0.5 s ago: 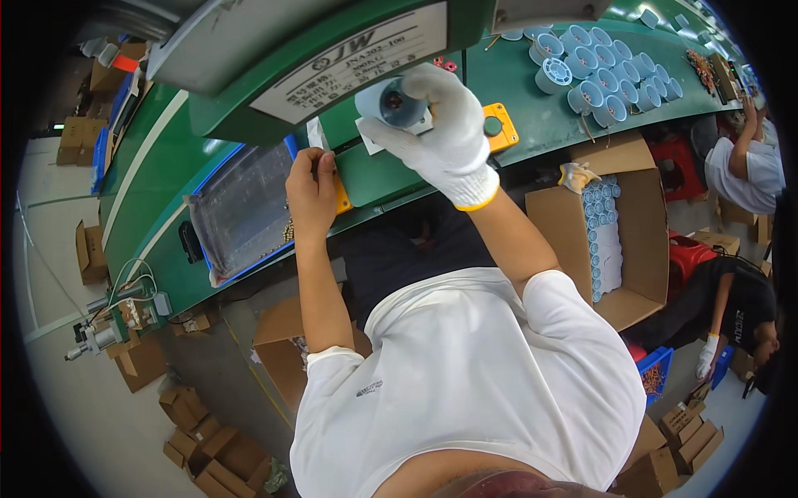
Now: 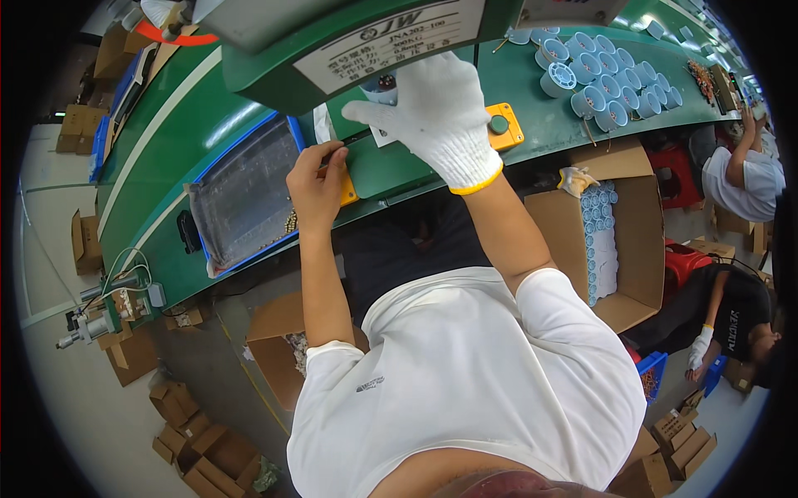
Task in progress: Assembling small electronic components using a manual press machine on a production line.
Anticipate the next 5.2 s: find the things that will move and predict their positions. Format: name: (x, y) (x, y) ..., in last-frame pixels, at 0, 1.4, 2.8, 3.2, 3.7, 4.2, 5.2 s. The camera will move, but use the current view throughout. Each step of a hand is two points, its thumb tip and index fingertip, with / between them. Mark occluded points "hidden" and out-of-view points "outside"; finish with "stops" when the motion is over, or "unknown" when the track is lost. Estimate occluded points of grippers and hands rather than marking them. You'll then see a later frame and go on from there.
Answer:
light blue plastic cup housing: (382, 90) (396, 101) stops
left hand: (343, 148)/(338, 144) (341, 172)/(338, 170) (346, 155)/(339, 149) (340, 141)/(333, 133) (399, 87)/(384, 75) (387, 89)/(381, 76) (283, 223)/(277, 214)
right hand: (354, 111)/(393, 78) (448, 114)/(466, 84) (498, 118)/(496, 108) (499, 118)/(497, 109) (498, 116)/(496, 107) (497, 116)/(496, 108) (511, 117)/(501, 104)

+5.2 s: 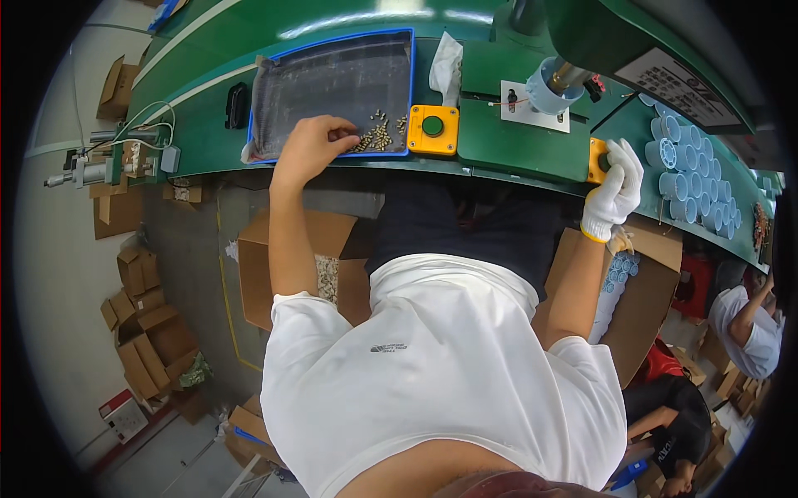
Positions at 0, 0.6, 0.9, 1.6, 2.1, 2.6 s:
left hand: (350, 138)/(347, 126) (322, 148)/(316, 142) (311, 150)/(306, 143) (309, 149)/(309, 141) (345, 149)/(349, 141) (394, 131)/(396, 126)
right hand: (617, 162)/(613, 146) (617, 162)/(614, 149) (607, 158)/(609, 148) (682, 100)/(689, 104) (645, 73)/(655, 73) (651, 64)/(661, 63)

